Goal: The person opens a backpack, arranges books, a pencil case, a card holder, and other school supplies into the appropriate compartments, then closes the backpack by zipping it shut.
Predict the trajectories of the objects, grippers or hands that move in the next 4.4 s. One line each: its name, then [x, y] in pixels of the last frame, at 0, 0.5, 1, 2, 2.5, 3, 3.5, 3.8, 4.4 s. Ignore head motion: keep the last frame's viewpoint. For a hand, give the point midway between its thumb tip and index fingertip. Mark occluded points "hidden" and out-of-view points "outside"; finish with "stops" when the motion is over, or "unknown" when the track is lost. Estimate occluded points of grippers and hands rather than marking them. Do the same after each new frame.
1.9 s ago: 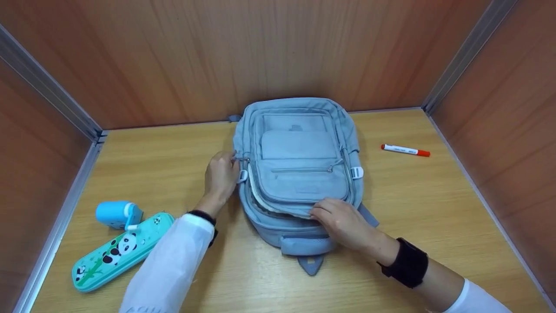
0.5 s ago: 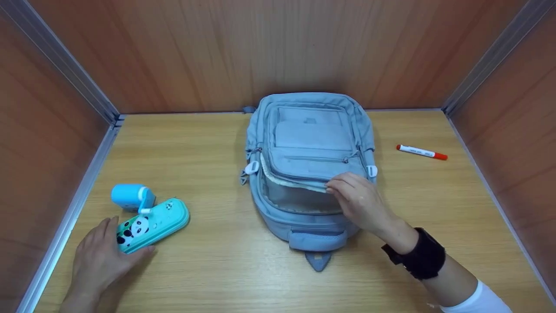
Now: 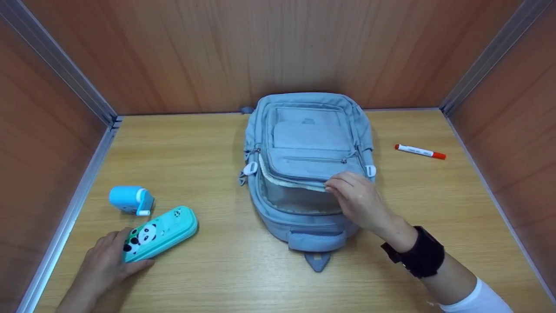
turquoise panda pencil case: [149, 238] [195, 230] [266, 208] hidden hidden hidden hidden hidden hidden
left hand: [138, 246] [182, 235] [246, 209] [290, 174] unknown
right hand: [322, 189] [322, 182] [322, 177] [318, 181] [317, 184] [318, 186] [320, 186] [320, 192] [319, 198]

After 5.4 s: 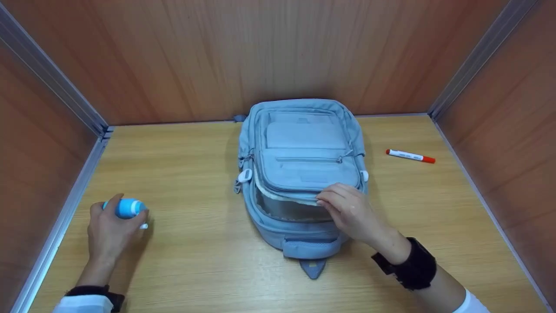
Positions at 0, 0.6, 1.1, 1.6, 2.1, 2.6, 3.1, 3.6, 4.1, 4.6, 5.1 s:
blue pencil sharpener: [125, 210] [181, 211] [237, 211] [279, 206] [285, 195] hidden hidden hidden hidden hidden hidden
left hand: [130, 204] [187, 206] [240, 210] [280, 208] [287, 186] [289, 181] [277, 185] [250, 189] [245, 156] [245, 160] [243, 162]
right hand: [313, 203] [315, 194] [316, 190] [316, 190] [316, 191] [314, 198] [314, 202] [312, 210] [310, 217] stops

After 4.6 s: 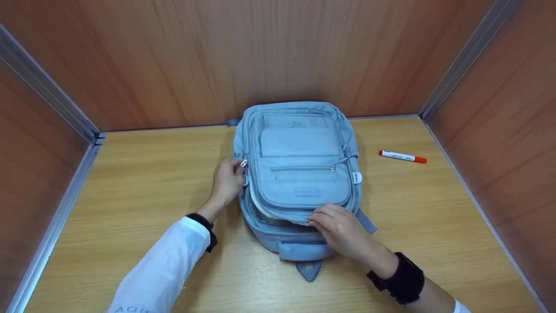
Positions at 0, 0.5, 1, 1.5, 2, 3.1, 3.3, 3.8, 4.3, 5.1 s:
left hand: [240, 165] [238, 168] [237, 181] [240, 197] [246, 214] [292, 241] [303, 243] [309, 237] [301, 237] [287, 224]
right hand: [304, 224] [304, 224] [304, 225] [303, 225] [301, 226] [300, 227] [300, 227] [302, 231] [301, 233] [304, 236]

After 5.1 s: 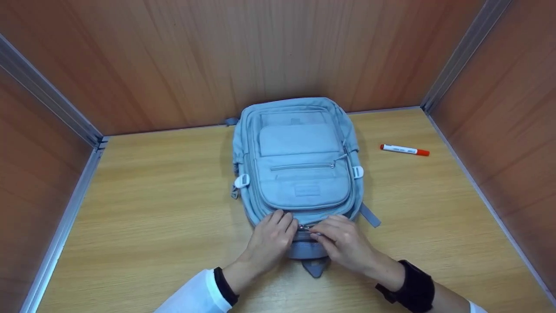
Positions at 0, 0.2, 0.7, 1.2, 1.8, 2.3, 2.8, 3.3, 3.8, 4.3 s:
right hand: [307, 235] [314, 233] [339, 220] [354, 203] [359, 181] [357, 162] [352, 144] [349, 140] [340, 144] [338, 149]

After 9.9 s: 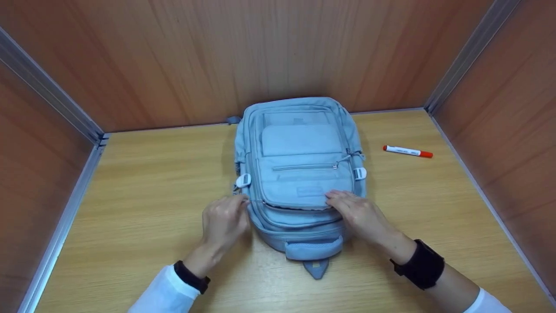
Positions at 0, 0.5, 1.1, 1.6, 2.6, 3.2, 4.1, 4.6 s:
red and white marker: [407, 151] [407, 151] [407, 151] [407, 151] [407, 151] [407, 150] [386, 154] [342, 195]
left hand: [245, 200] [240, 172] [241, 158] [273, 188] [276, 181] [276, 178] [274, 177] [274, 173]
right hand: [329, 207] [331, 205] [333, 206] [333, 194] [379, 161] [402, 153] [386, 158] [343, 188]

